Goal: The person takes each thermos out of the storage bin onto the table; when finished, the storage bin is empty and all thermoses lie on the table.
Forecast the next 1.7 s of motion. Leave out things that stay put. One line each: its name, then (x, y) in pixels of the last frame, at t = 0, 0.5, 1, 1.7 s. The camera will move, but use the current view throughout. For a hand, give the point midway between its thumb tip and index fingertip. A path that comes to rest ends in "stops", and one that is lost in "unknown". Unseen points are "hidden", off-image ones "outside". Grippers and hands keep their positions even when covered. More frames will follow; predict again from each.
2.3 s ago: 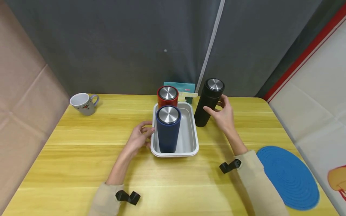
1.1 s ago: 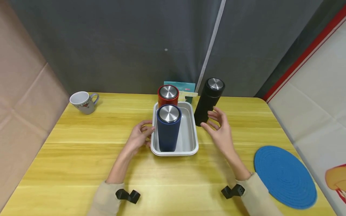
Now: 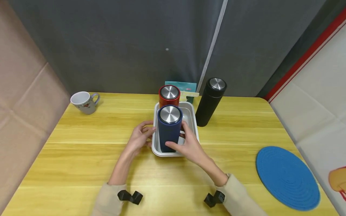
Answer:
blue thermos: (170, 128) (172, 129) (183, 119) (201, 101)
right hand: (169, 132) (173, 132) (183, 121) (201, 103)

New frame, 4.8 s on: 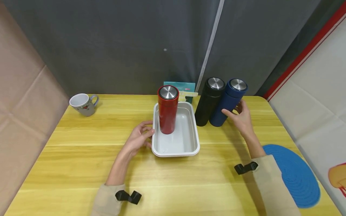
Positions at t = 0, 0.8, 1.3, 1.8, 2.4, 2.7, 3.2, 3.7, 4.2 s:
right hand: (230, 103) (235, 109) (225, 118) (196, 117) (181, 110) (175, 107) (167, 107) (168, 108) (174, 108)

